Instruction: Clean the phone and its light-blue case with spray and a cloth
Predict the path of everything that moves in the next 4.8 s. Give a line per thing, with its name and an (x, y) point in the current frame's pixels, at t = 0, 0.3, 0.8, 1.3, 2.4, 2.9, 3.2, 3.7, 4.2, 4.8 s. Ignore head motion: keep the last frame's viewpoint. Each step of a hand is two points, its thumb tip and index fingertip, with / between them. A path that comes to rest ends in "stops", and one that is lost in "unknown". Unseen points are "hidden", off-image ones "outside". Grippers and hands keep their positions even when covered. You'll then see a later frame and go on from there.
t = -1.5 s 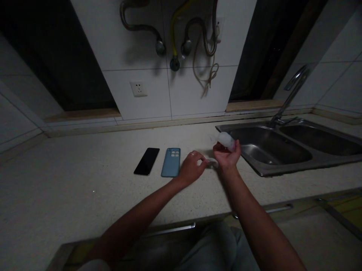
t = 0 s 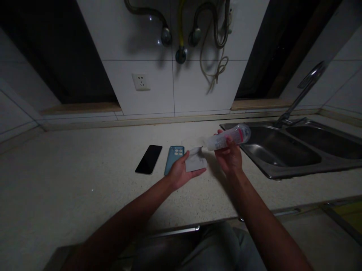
translucent spray bottle with pink label: (228, 138) (218, 143) (213, 148) (216, 146) (223, 143) (209, 150) (206, 150) (214, 146) (229, 145) (227, 146)
small gray cloth: (196, 160) (196, 163) (196, 165) (195, 165) (192, 174) (193, 176) (193, 178) (194, 177) (199, 180) (190, 170)
left hand: (189, 152)/(198, 152) (189, 152)/(199, 153) (188, 151)/(201, 152) (187, 151)/(199, 152) (193, 157)/(190, 164) (194, 160)/(196, 160) (195, 161)/(198, 161) (195, 161)/(197, 163) (202, 162)/(201, 167) (189, 154)/(192, 155)
right hand: (227, 137)/(227, 133) (211, 143)/(213, 139) (206, 146)/(207, 143) (207, 146)/(210, 142) (214, 142)/(219, 140) (198, 151)/(205, 143) (197, 152)/(202, 144) (204, 147)/(210, 142) (220, 141)/(231, 140) (220, 149)/(228, 145)

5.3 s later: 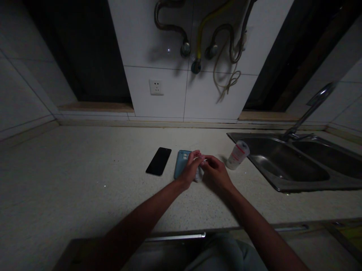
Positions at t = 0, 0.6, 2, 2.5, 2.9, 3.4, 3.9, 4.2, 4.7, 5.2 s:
light-blue phone case: (182, 164) (186, 166) (196, 167) (196, 167) (196, 167) (194, 164) (196, 166) (195, 168) (190, 162) (190, 163)
small gray cloth: (200, 171) (212, 164) (213, 155) (208, 170) (212, 155) (201, 151) (201, 147) (190, 153) (191, 172) (191, 171)
left hand: (202, 156)/(201, 152) (187, 162)/(186, 159) (189, 151)/(202, 156) (189, 151)/(203, 159) (189, 150)/(204, 156) (184, 149)/(197, 153) (189, 150)/(202, 155) (188, 150)/(200, 155) (181, 149)/(196, 152) (182, 149)/(197, 153)
right hand: (201, 163)/(201, 159) (217, 153)/(217, 159) (219, 151)/(219, 152) (207, 168)/(214, 173) (210, 153)/(206, 155) (201, 148)/(201, 149) (201, 148)/(200, 148) (191, 160)/(187, 159) (193, 175)/(196, 178) (198, 177)/(192, 173)

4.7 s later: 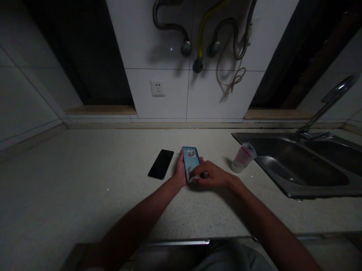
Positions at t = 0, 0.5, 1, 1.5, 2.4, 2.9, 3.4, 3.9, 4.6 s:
light-blue phone case: (192, 164) (193, 165) (194, 166) (194, 167) (198, 168) (194, 165) (190, 162) (196, 166) (199, 172)
small gray cloth: (193, 176) (193, 175) (195, 169) (191, 160) (200, 154) (196, 162) (190, 176) (197, 155) (202, 155)
left hand: (183, 151)/(198, 155) (184, 151)/(200, 156) (185, 151)/(199, 153) (187, 152)/(201, 154) (190, 151)/(200, 158) (185, 150)/(199, 156) (182, 148)/(195, 152) (191, 150)/(202, 155) (196, 152)/(208, 163)
right hand: (195, 180)/(198, 183) (201, 181)/(194, 177) (202, 166)/(197, 165) (193, 168)/(188, 167) (199, 158)/(200, 161) (201, 170)/(201, 170) (192, 178)/(189, 179) (199, 158)/(197, 157) (203, 156)/(200, 155)

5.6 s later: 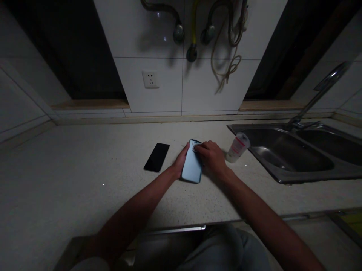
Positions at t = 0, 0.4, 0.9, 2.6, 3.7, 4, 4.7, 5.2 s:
small gray cloth: (195, 148) (194, 152) (201, 149) (211, 147) (197, 156) (189, 170) (187, 175) (199, 156)
left hand: (189, 144)/(201, 153) (189, 144)/(200, 153) (190, 144)/(201, 151) (199, 149)/(197, 153) (184, 144)/(197, 144) (179, 143)/(194, 146) (179, 144)/(193, 145) (185, 143)/(198, 146)
right hand: (199, 151)/(194, 149) (196, 154)/(192, 153) (200, 153)/(199, 154) (217, 142)/(216, 141) (195, 157)/(193, 157) (188, 173)/(187, 173) (187, 175)/(184, 174) (199, 158)/(200, 159)

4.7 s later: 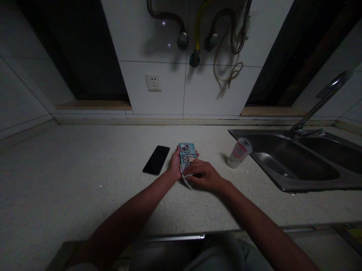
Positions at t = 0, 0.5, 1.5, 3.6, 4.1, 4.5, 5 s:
black smartphone: (156, 160) (156, 160) (156, 160) (156, 160) (156, 160) (158, 161) (163, 167)
light-blue phone case: (188, 160) (193, 163) (197, 171) (199, 166) (207, 167) (213, 170) (215, 165)
small gray cloth: (187, 179) (199, 160) (191, 162) hidden hidden hidden hidden
left hand: (180, 147)/(194, 148) (186, 147)/(199, 150) (187, 147)/(201, 156) unknown
right hand: (187, 180)/(184, 179) (200, 162)/(200, 163) (192, 169)/(188, 167) (199, 160)/(197, 158) (213, 162)/(213, 160) (215, 163)/(211, 158) (205, 168)/(198, 161)

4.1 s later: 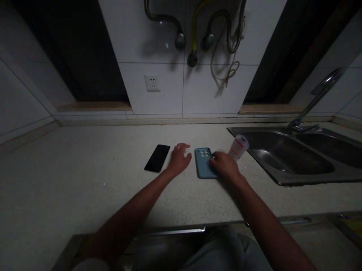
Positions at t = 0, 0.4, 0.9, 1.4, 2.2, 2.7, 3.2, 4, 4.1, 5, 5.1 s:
black smartphone: (157, 158) (159, 158) (164, 164) (179, 159) (188, 161) (187, 161) (183, 157) (186, 161) stops
small gray cloth: hidden hidden hidden hidden (206, 153) (185, 149) (185, 178) (189, 143) (185, 146) (195, 145) (196, 146)
left hand: (190, 154)/(191, 148) (170, 156)/(161, 148) (175, 161)/(166, 154) (187, 151)/(183, 149) (179, 142)/(194, 150) (178, 143)/(194, 147) (174, 140)/(190, 146) (180, 141)/(197, 148) stops
right hand: (211, 158)/(212, 157) (213, 159)/(210, 155) (204, 165)/(198, 159) (201, 165)/(196, 160) (207, 151)/(206, 140) (190, 151)/(182, 147) (185, 167)/(179, 166) (190, 156)/(185, 155) (188, 160)/(182, 159) (200, 151)/(194, 148) (200, 151)/(195, 149)

